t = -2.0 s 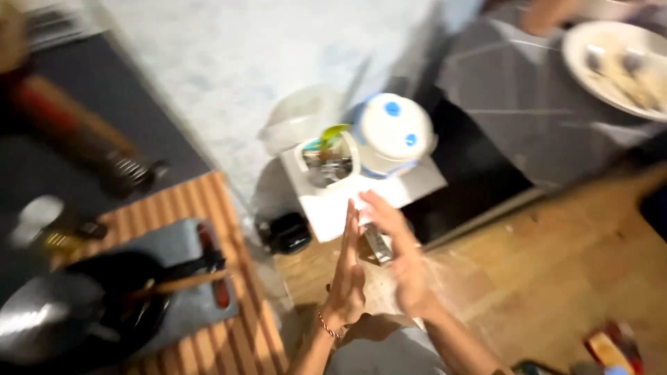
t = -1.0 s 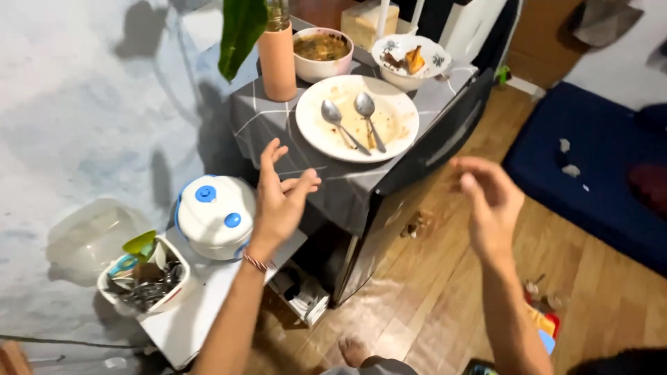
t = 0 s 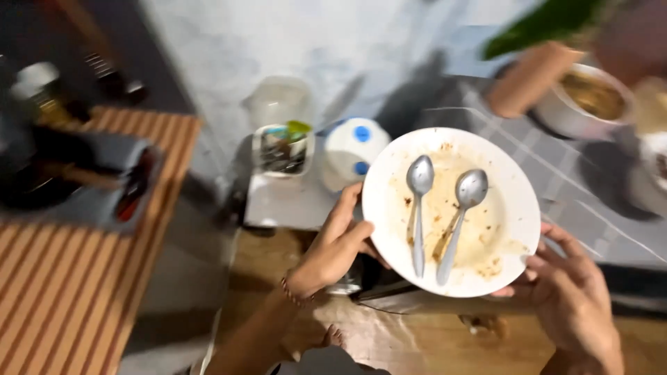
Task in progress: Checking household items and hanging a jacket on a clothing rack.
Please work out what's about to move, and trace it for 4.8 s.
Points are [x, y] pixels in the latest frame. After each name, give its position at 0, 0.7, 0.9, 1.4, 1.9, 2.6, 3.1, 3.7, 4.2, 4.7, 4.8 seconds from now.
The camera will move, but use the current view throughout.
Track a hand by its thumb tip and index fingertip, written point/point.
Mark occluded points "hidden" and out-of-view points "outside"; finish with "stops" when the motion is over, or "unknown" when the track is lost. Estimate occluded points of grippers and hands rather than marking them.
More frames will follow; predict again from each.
dirty white plate with two spoons: [451, 211] outside outside outside outside hidden hidden hidden hidden outside outside
white floral bowl with leftovers: [657, 170] [657, 170] [657, 170] [657, 170] [657, 170] [657, 170] [657, 170] outside [653, 177] [324, 168] [223, 185]
left hand: [372, 224]/[374, 185] outside outside outside outside [213, 218]/[228, 204] [546, 203]/[558, 179] [627, 136]/[637, 156] [578, 141]/[595, 155] [247, 171]/[280, 145] [145, 201]/[180, 169]
right hand: [531, 260]/[526, 224] [104, 265]/[98, 246] [72, 275]/[65, 261] [28, 286]/[21, 275] [27, 285]/[26, 272] [285, 261]/[284, 251] outside outside outside/[654, 197] [398, 181]/[373, 167] [309, 187]/[290, 173]

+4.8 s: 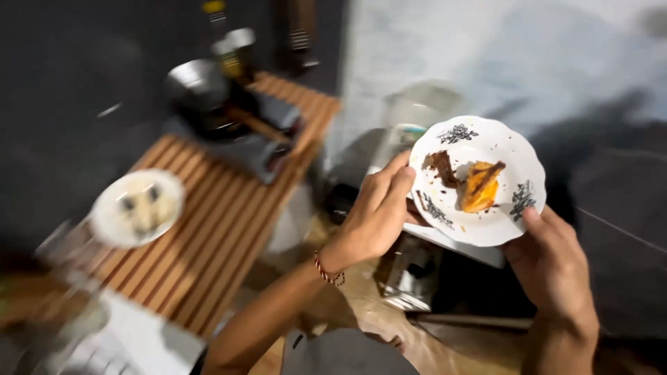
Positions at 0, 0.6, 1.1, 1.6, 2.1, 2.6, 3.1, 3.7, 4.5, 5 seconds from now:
white floral bowl with leftovers: [476, 180] [177, 219] [156, 238] [149, 239] [145, 236] [138, 239] [123, 236] [128, 225] stops
left hand: [411, 167]/[433, 152] [135, 251]/[140, 236] [136, 269]/[133, 254] [132, 271]/[125, 258] [103, 269]/[31, 278] [91, 264]/[19, 288] [93, 267]/[23, 290] [96, 271]/[23, 287] [309, 193]/[306, 165] outside
right hand: [532, 212]/[501, 191] [232, 202]/[227, 209] [187, 220]/[179, 225] [183, 219]/[178, 230] [178, 213]/[169, 226] [173, 217]/[166, 228] [163, 216]/[150, 228] [198, 218]/[189, 227] [328, 198]/[315, 194] outside

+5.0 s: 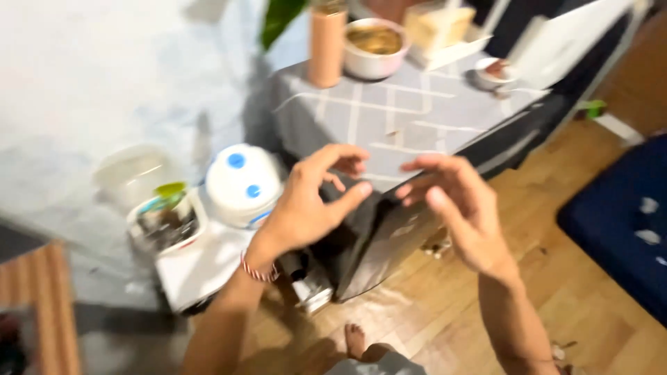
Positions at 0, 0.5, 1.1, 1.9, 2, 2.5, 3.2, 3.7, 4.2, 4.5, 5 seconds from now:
small white cup of red sauce: [495, 72] [495, 72] [487, 71] [361, 201] [312, 249] outside outside outside outside outside outside
left hand: [366, 188]/[365, 158] [396, 93]/[362, 79] [359, 50]/[343, 60] [304, 198]/[288, 169] [254, 245]/[240, 219] outside outside outside outside outside outside
right hand: [430, 191]/[421, 162] [477, 92]/[517, 37] [476, 89]/[511, 20] [370, 236]/[349, 136] [328, 275]/[289, 183] outside outside outside outside outside outside

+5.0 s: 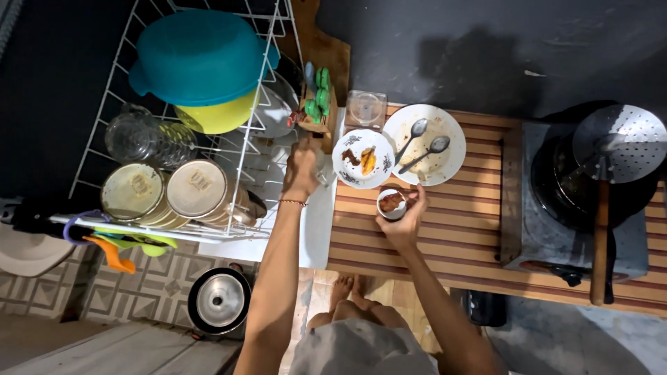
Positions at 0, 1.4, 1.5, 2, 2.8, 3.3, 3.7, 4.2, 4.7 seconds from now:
left hand: [314, 159]/[308, 142] [358, 208]/[374, 185] [375, 208]/[397, 193] [485, 261]/[504, 256] outside outside outside outside outside
right hand: [380, 213]/[420, 184] [412, 206]/[453, 192] [427, 201]/[466, 192] [490, 291]/[503, 281] outside outside outside outside outside

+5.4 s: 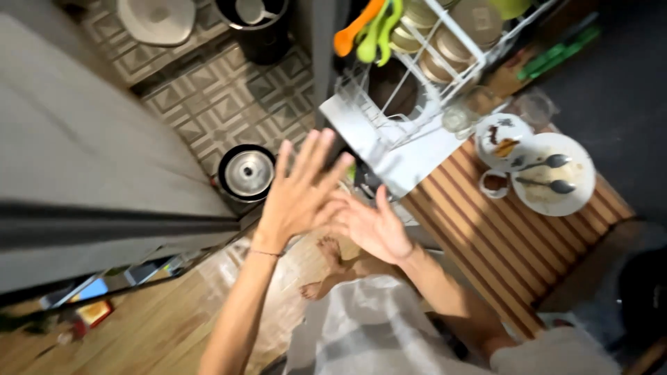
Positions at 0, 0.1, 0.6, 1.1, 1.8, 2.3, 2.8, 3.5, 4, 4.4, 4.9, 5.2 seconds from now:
black pot with silver lid: [248, 173] [248, 173] [248, 173] [248, 173] [248, 173] [248, 173] [248, 173] [255, 171] [268, 162] [287, 147] [290, 145] [278, 149]
left hand: [352, 210]/[356, 169] [356, 182]/[357, 146] [442, 181]/[450, 178] [379, 164]/[384, 162] [274, 153]/[277, 150] [220, 172]/[222, 165] [230, 170]/[231, 164] [259, 173]/[259, 170] [261, 174]/[261, 171] [260, 178]/[259, 175] [262, 181]/[261, 178] [262, 185]/[261, 180]
right hand: [378, 189]/[326, 186] [370, 211]/[348, 203] [411, 225]/[412, 219] [424, 224]/[426, 221] [359, 170]/[369, 162] [338, 165]/[352, 149] [306, 177]/[302, 176] [287, 155]/[291, 150] [299, 142]/[302, 140] [315, 124]/[316, 122] [313, 123]/[314, 116] [287, 139]/[282, 130]

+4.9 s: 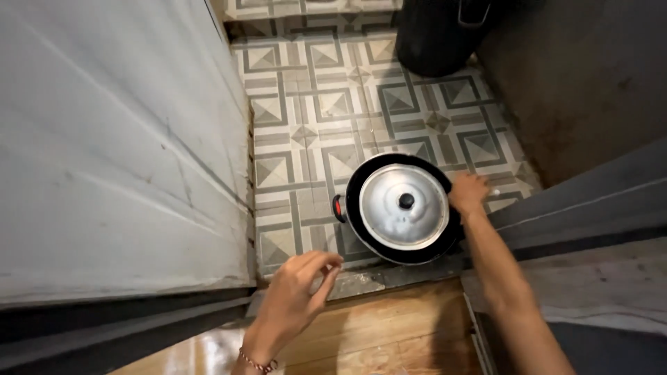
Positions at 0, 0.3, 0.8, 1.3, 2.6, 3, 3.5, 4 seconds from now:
left hand: [336, 271]/[336, 261] [334, 288]/[337, 273] unknown
right hand: [456, 191]/[463, 180] [415, 196]/[415, 174] outside unknown

